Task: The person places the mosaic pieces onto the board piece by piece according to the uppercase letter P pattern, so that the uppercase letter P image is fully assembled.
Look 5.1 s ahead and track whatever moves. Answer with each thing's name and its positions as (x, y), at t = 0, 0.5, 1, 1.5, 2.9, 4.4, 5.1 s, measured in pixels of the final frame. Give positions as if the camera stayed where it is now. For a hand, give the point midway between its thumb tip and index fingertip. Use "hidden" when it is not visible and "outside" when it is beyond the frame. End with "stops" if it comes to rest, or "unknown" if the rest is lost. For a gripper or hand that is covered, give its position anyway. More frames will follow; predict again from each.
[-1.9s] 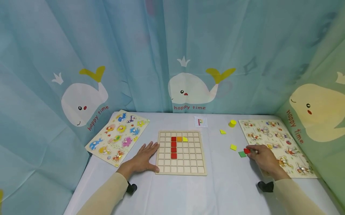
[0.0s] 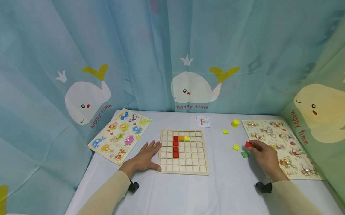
red square tile: (249, 145) (234, 141) (221, 139) (210, 140) (178, 158) (176, 161) (176, 162)
right hand: (257, 145) (242, 142) (229, 139) (217, 139) (185, 159) (183, 163) (185, 159)

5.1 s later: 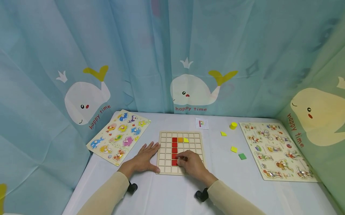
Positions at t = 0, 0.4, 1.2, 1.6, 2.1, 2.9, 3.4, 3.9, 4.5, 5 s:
green square tile: (242, 156) (242, 156) (243, 156) (243, 156) (237, 159) (235, 158) (235, 155) (225, 147) (208, 142) (192, 144)
right hand: (184, 160) (189, 152) (239, 149) (249, 156) (245, 158) (244, 159) (244, 155) (235, 148) (218, 142) (201, 144)

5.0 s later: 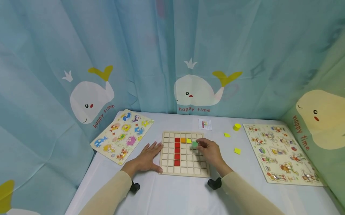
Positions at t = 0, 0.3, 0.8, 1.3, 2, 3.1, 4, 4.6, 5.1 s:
green square tile: (195, 145) (187, 148) (184, 150) stops
right hand: (204, 145) (196, 148) (192, 151) (191, 152) (192, 150) (240, 145) (236, 136) (232, 136) (230, 137)

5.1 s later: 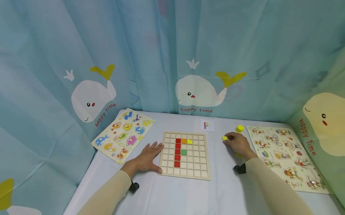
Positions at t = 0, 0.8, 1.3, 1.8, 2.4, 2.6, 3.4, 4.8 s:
yellow triangle tile: (225, 139) (222, 142) (221, 142) (222, 142) (209, 143) (204, 143) (190, 151) (189, 152)
right hand: (232, 139) (230, 142) (229, 143) (229, 142) (217, 142) (212, 142) (197, 151) (196, 150)

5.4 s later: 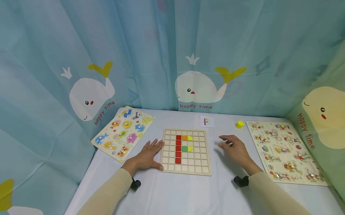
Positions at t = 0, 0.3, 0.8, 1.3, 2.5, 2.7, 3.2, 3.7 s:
yellow square tile: (239, 149) (239, 149) (238, 148) (237, 149) (205, 138) (197, 139) (191, 142) hidden
right hand: (226, 141) (244, 146) (245, 149) (247, 150) (214, 138) (206, 140) (200, 142) unknown

